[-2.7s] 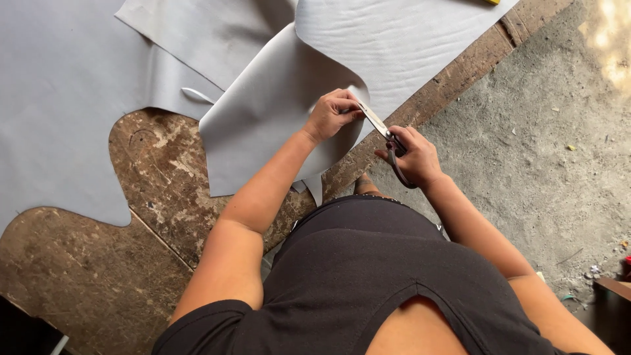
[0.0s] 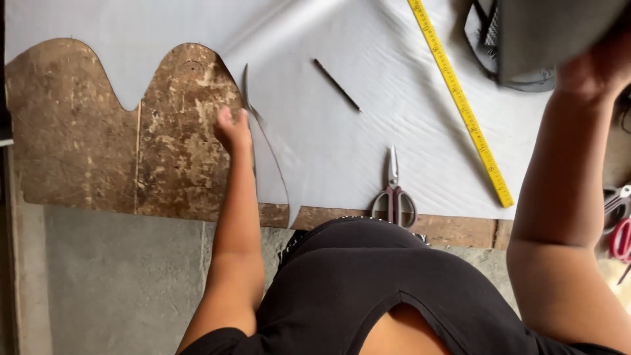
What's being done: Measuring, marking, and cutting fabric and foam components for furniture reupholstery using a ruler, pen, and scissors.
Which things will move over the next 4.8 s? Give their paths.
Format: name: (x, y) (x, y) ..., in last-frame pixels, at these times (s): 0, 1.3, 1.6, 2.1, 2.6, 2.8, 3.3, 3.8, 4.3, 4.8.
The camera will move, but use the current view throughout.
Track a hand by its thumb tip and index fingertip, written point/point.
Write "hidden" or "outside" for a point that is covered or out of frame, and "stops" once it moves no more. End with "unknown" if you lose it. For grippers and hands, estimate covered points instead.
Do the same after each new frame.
black pen: (337, 85) (408, 120) (416, 122) (424, 114) (564, 83) (561, 64) (539, 86) (517, 109) (513, 172) (476, 163)
black foam template with star cutout: hidden (194, 103) (192, 55) (265, 58) (314, 91) (295, 121) (306, 108) (384, 109) (406, 121) (353, 114)
large light grey fabric sheet: (355, 108) (355, 108) (355, 108) (355, 108) (355, 108) (355, 108) (355, 108) (355, 108) (221, 67) (213, 16)
stack of black textured pieces: (488, 49) (488, 49) (488, 49) (488, 49) (488, 49) (505, 27) outside hidden hidden hidden
left hand: (242, 110)/(226, 107) (118, 124)/(124, 118) (129, 124)/(133, 111) (182, 119)/(186, 109) (238, 133)/(246, 121) (264, 153)/(260, 152) (267, 149)/(267, 144) (349, 154)/(350, 159) (210, 74)/(212, 79) (184, 18)/(168, 20)

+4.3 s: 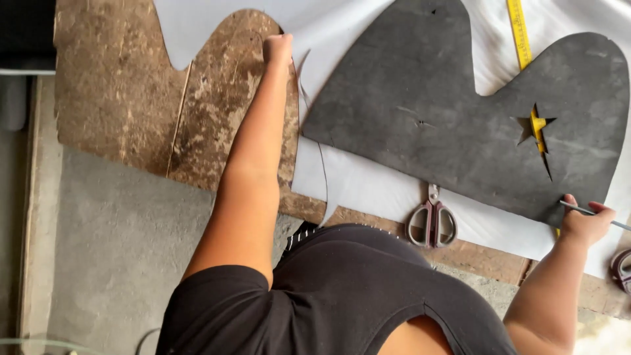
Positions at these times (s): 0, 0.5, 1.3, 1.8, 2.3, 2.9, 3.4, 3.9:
brown-handled scissors: (432, 214) (432, 214) (432, 214) (365, 160) (363, 188) (523, 209) (589, 215) (612, 199)
black pen: (594, 214) (560, 199) (551, 190) (508, 192) outside outside (623, 208) (597, 125)
black foam template with star cutout: (473, 133) (420, 114) (382, 72) (395, 78) (395, 78) (395, 78) (392, 76) (382, 74)
large light grey fabric sheet: (325, 39) outside outside outside stops
yellow ruler: (521, 44) (521, 44) (521, 44) (449, 63) (559, 131) (545, 133) (545, 133) (549, 94)
left hand: (288, 42)/(288, 48) outside (247, 66)/(237, 56) (366, 178)/(359, 145) (358, 203)/(357, 172) (493, 230)/(519, 213) (348, 122)/(350, 125) (335, 117)/(329, 114)
right hand: (570, 191)/(596, 203) (523, 173)/(557, 189) (526, 175)/(544, 181) (469, 186)/(502, 184) outside (517, 222)/(529, 186) (586, 202)/(626, 191) (570, 118)/(585, 111)

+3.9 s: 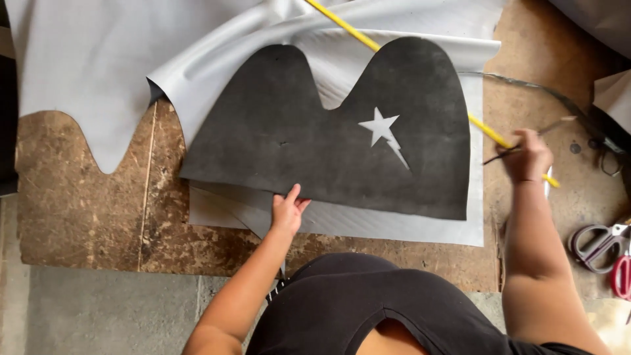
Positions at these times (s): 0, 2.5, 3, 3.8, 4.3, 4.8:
black pen: (523, 145) hidden (517, 208) (505, 203) (483, 209) (500, 208)
black foam template with star cutout: (330, 143) (410, 148) (371, 170) (359, 172) (344, 174) (354, 176)
yellow ruler: (478, 124) (561, 255) stops
thin grey fabric scrap: (251, 219) (210, 221) (179, 217) (78, 306) (131, 294) (173, 285)
left hand: (298, 186)/(293, 184) (234, 206)/(237, 202) (172, 209)/(171, 204) (89, 262)/(75, 258) (212, 197)/(200, 192) (208, 211)/(202, 202)
right hand: (500, 143)/(509, 136) (559, 189)/(567, 194) (496, 199)/(509, 190) (483, 197)/(497, 183) (471, 205)/(482, 193) (489, 205)/(493, 190)

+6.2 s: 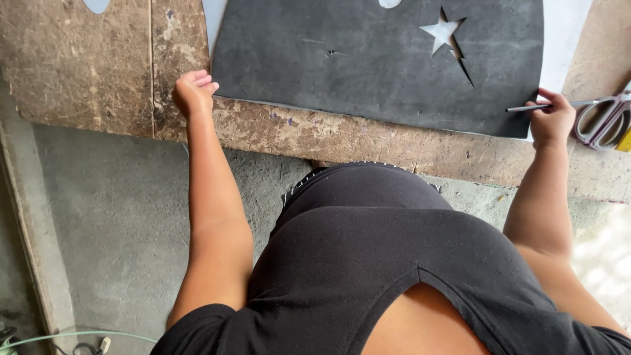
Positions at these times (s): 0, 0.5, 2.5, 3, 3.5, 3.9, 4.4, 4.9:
black pen: (547, 106) (584, 75) hidden hidden hidden outside outside outside
black foam template with star cutout: (380, 54) (369, 41) stops
left hand: (216, 88)/(206, 74) (229, 67)/(220, 53) (289, 39)/(273, 15) (286, 37)/(270, 13) (287, 37)/(271, 12) (286, 36)/(268, 10) (290, 38)/(275, 13) (411, 71)/(410, 31)
right hand: (527, 103)/(536, 88) (596, 55)/(585, 43) unknown

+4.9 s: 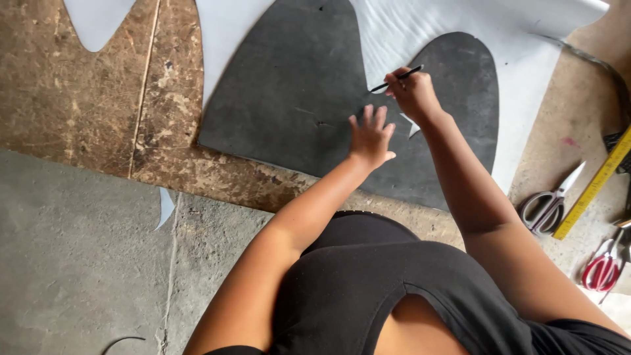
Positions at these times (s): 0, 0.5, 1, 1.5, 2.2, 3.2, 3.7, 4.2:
black pen: (396, 79) (460, 14) (503, 14) (508, 17) (516, 68) (507, 215) (525, 88) hidden
left hand: (392, 155)/(393, 122) (387, 152)/(392, 118) (385, 153)/(391, 118) (384, 153)/(391, 118) (383, 155)/(389, 120) (379, 158)/(384, 123) (387, 154)/(393, 119) (386, 156)/(391, 122)
right hand: (389, 74)/(389, 87) (451, 13)/(451, 22) (496, 10)/(493, 22) (501, 12)/(494, 25) (512, 61)/(509, 68) (503, 203)/(498, 210) (522, 85)/(520, 96) (512, 122)/(512, 131)

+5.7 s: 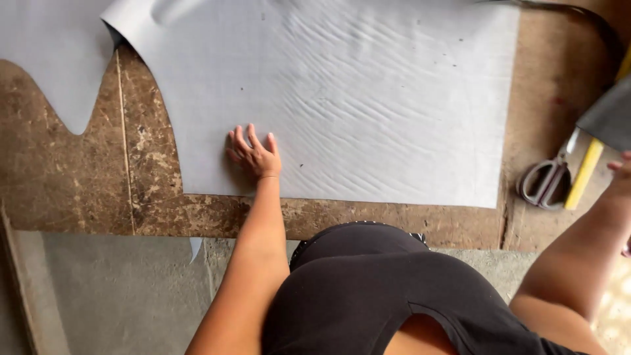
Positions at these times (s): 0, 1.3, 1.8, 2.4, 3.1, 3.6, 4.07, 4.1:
black pen: hidden (455, 13) outside (342, 13) (448, 179) (484, 202) (573, 178) (574, 178)
black foam template with star cutout: (609, 116) outside stops
left hand: (269, 135)/(251, 126) (268, 133)/(250, 124) (272, 132)/(251, 122) (272, 133)/(252, 123) (402, 204)/(390, 182) (432, 203)/(428, 197) (386, 192)/(386, 191) (385, 191)/(385, 191)
right hand: (478, 49)/(496, 58) outside/(436, 8) (276, 10)/(273, 18) outside (456, 151)/(438, 170) (484, 173)/(454, 178) (567, 170)/(597, 174) (568, 170)/(597, 173)

